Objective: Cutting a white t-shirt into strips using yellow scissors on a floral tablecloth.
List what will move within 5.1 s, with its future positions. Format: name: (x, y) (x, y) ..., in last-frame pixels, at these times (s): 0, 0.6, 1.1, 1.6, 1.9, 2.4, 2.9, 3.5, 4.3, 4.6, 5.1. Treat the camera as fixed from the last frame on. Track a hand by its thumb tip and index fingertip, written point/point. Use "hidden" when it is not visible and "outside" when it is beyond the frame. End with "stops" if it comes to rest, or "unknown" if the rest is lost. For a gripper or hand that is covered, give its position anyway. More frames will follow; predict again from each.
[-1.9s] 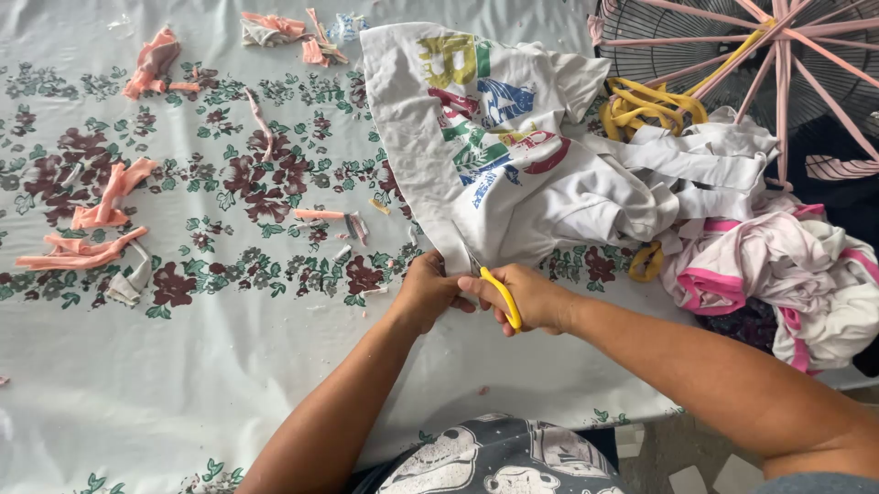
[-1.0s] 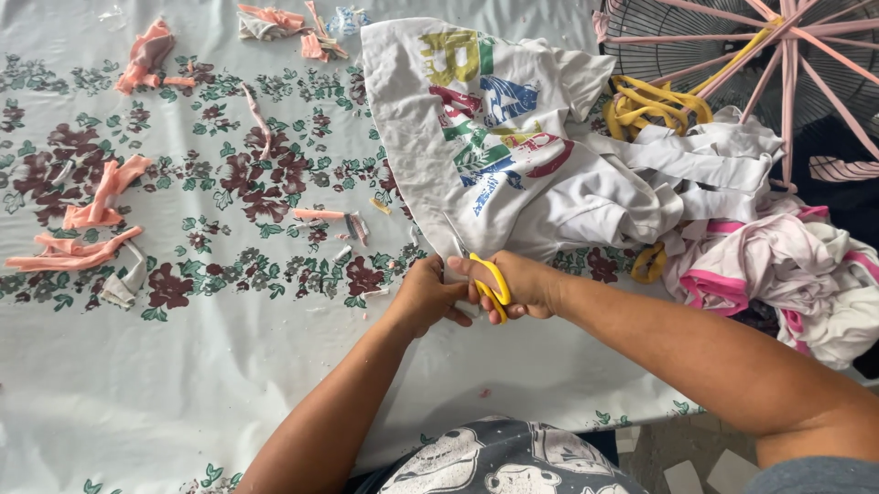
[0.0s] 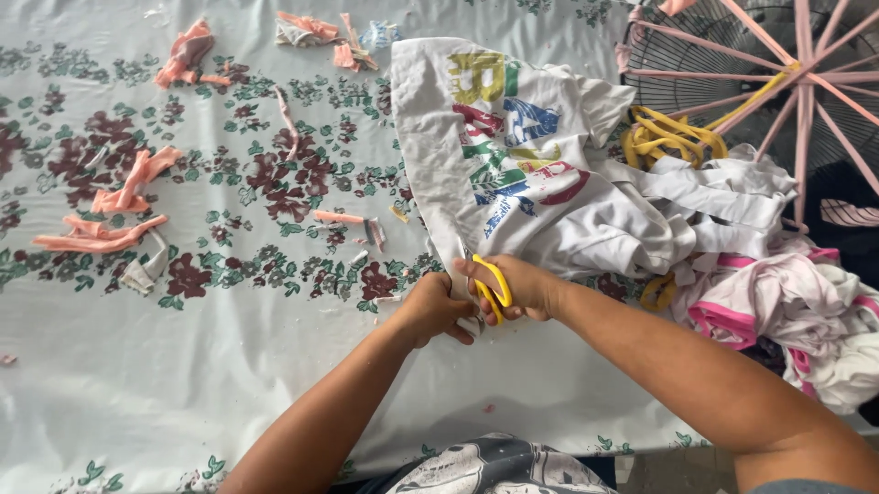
yellow-handled scissors: (482, 274) (477, 266) (470, 259) (467, 250) (459, 248) (458, 246) (455, 239) (452, 224) (445, 211) (445, 203) (444, 196)
left hand: (474, 307)/(468, 303) (470, 310)/(463, 306) (475, 310)/(466, 304) (471, 310)/(465, 304) (473, 310)/(463, 309) (473, 317)/(462, 316) (471, 321)/(464, 317) (470, 324)/(464, 317) (470, 328)/(462, 323) (471, 331)/(465, 325) (475, 335)/(469, 328)
right hand: (459, 257)/(473, 289) (455, 249)/(468, 282) (447, 240)/(461, 275) (443, 233)/(458, 268) (438, 242)/(455, 270) (433, 243)/(451, 268) (431, 235)/(451, 259) (425, 214)/(443, 242) (421, 208)/(438, 234) (421, 191)/(434, 222) (419, 181)/(434, 214)

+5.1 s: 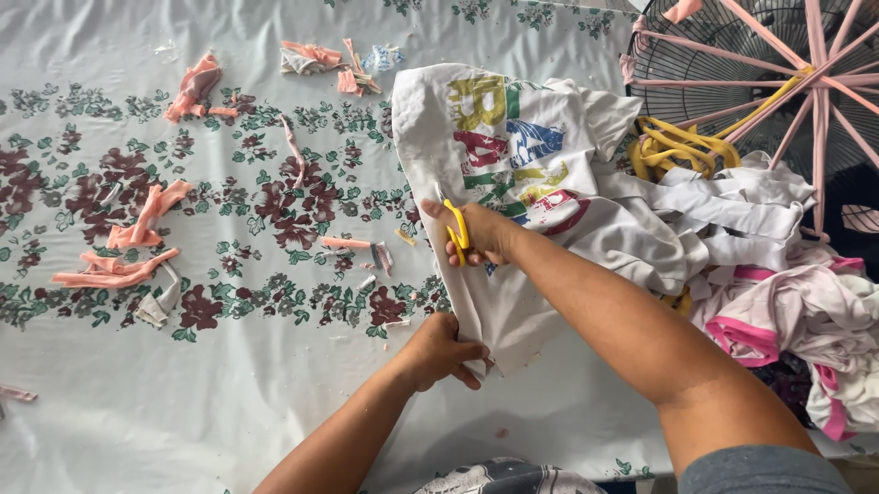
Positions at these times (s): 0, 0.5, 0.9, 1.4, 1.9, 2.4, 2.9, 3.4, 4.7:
yellow-handled scissors: (450, 213) (447, 204) (444, 199) (444, 198) (443, 196) (448, 199) (443, 200) (457, 233) (457, 240)
white printed t-shirt: (516, 184) (518, 181) (516, 180) (518, 185) (519, 188) (521, 189) (519, 190) (528, 219) (531, 227)
left hand: (487, 352)/(481, 344) (487, 351)/(478, 345) (489, 352)/(481, 346) (490, 363)/(484, 353) (491, 372)/(492, 365) (494, 382)/(489, 383) (498, 330)/(493, 326) (515, 376)/(516, 367) (521, 377)/(525, 378)
right hand: (425, 200)/(441, 231) (420, 196)/(441, 225) (421, 197)/(437, 221) (419, 196)/(438, 220) (418, 195)/(443, 225) (425, 201)/(444, 227) (417, 201)/(442, 223) (433, 240)/(454, 263) (434, 245)/(452, 265)

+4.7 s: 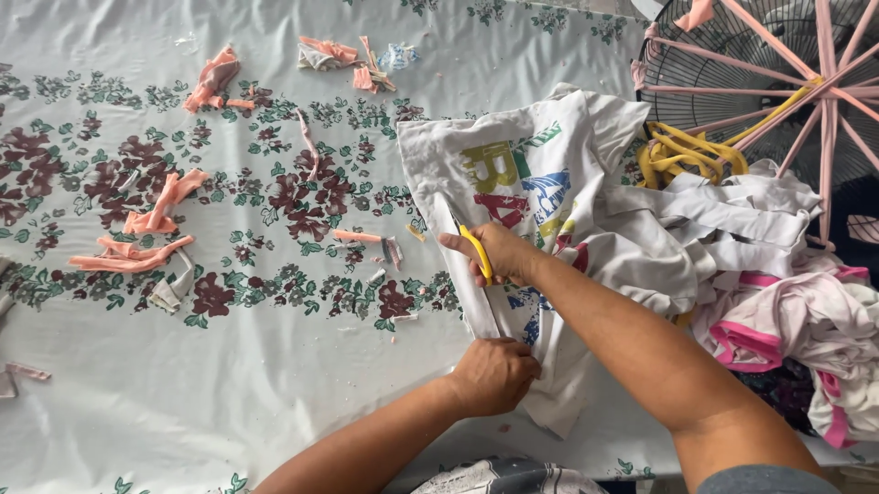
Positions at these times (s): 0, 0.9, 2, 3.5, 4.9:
yellow-handled scissors: (467, 236) (458, 225) (452, 206) (452, 221) (458, 245)
white printed t-shirt: (540, 226) (541, 228) (547, 223) (541, 233) (544, 250)
left hand: (526, 374)/(530, 375) (527, 380)/(533, 379) (531, 391)/(531, 394) (501, 318)/(504, 318) (493, 330)/(495, 325)
right hand: (444, 240)/(461, 261) (434, 228)/(454, 248) (429, 202)/(451, 239) (427, 220)/(449, 242) (436, 245)/(458, 268)

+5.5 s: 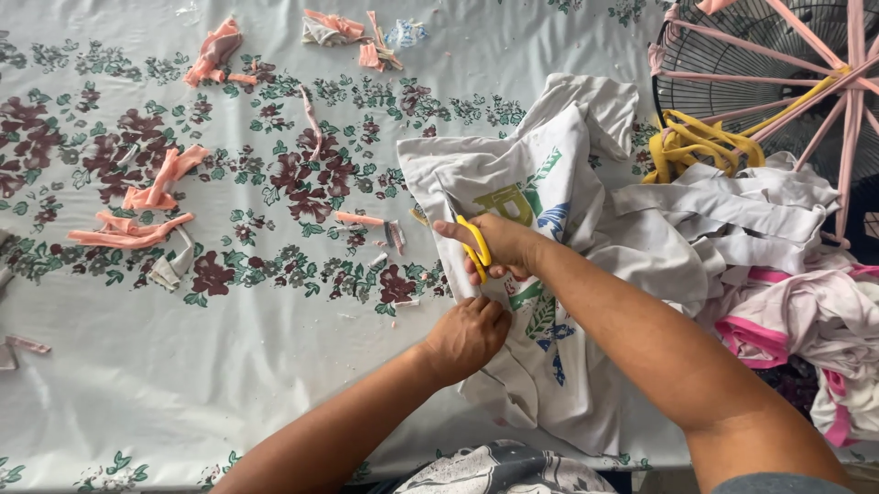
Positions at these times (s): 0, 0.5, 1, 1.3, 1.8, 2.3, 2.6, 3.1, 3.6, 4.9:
yellow-handled scissors: (463, 225) (458, 231) (456, 234) (458, 235) (448, 228) (451, 226) (456, 235) (449, 225) (442, 216) (439, 185)
left hand: (503, 322)/(501, 323) (507, 326)/(507, 332) (509, 324)/(510, 330) (507, 323)/(509, 328) (508, 326)/(512, 330) (511, 328)/(526, 326) (510, 328)/(525, 326) (508, 329)/(526, 330) stops
right hand: (438, 221)/(461, 248) (433, 233)/(458, 252) (433, 235)/(454, 256) (435, 235)/(454, 258) (424, 230)/(446, 251) (427, 222)/(445, 248) (435, 236)/(456, 258) (427, 226)/(449, 248) (418, 215)/(436, 237) (414, 176)/(434, 209)

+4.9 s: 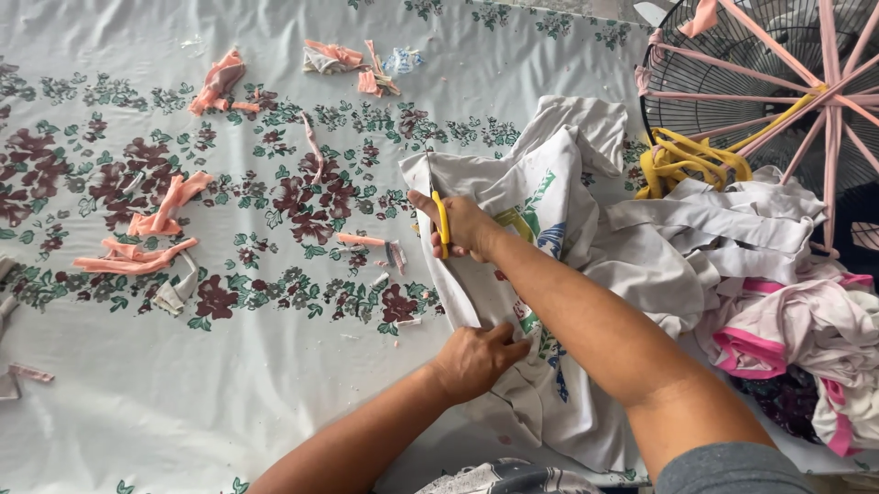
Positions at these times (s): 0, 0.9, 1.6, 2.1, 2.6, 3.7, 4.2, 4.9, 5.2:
yellow-handled scissors: (437, 200) (434, 188) (437, 174) (436, 180) (429, 176) (621, 209) (636, 232) (579, 184) (620, 109)
white printed t-shirt: (549, 247) (553, 244) (551, 244) (554, 244) (552, 243) (550, 272) (550, 272) (542, 274) (535, 217)
white fabric strip: hidden hidden hidden hidden (438, 271) (565, 250) (602, 254) (771, 216) (771, 216)
left hand: (515, 342)/(527, 346) (510, 357)/(527, 343) (511, 360)/(526, 346) (515, 357)/(528, 345) (514, 358)/(530, 342) (545, 317)/(551, 315) (521, 267)/(502, 237) (476, 214)/(462, 207) (453, 133)/(414, 88)
right hand: (412, 192)/(432, 223) (411, 186)/(425, 211) (416, 173)/(435, 206) (414, 175)/(427, 201) (404, 177)/(419, 201) (573, 220)/(600, 192) (610, 248)/(624, 212) (559, 209)/(580, 182) (585, 127)/(623, 110)

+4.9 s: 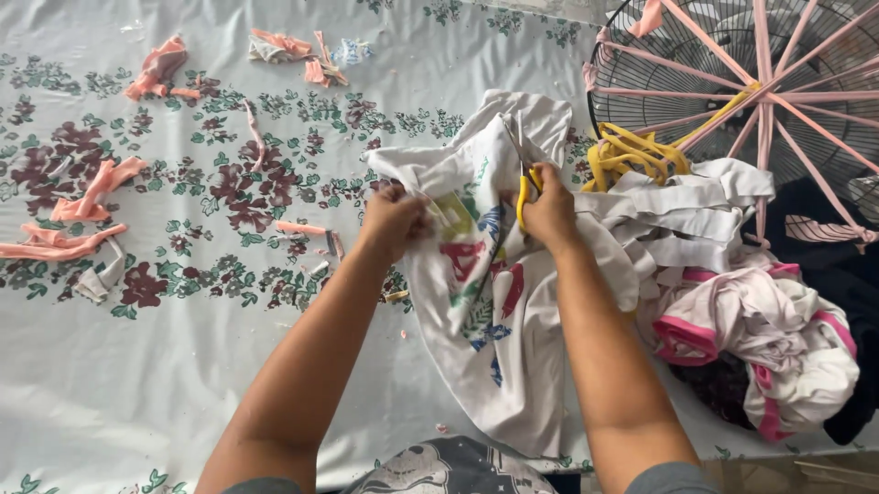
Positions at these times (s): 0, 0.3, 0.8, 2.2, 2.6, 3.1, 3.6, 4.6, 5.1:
yellow-handled scissors: (526, 173) (562, 99) (532, 195) (460, 282) (482, 286) (522, 210) (535, 209) (461, 340) (458, 316)
white printed t-shirt: (483, 257) (473, 197) (484, 189) (501, 190) (499, 186) (485, 174) (478, 178) (495, 177) (492, 178)
left hand: (425, 198)/(412, 190) (400, 112)/(361, 64) (427, 200)/(432, 172) (479, 164)/(472, 138) (472, 173)/(453, 146) (427, 229)/(405, 216) (444, 246)/(439, 250) (440, 224)/(445, 212) (435, 224)/(441, 211)
right hand: (507, 196)/(527, 171) (530, 115)/(564, 100) (521, 219)/(544, 189) (427, 289)/(445, 254) (452, 288)/(472, 257) (489, 228)/(522, 204) (502, 210)/(524, 191) (456, 340)/(443, 358) (439, 315)/(437, 335)

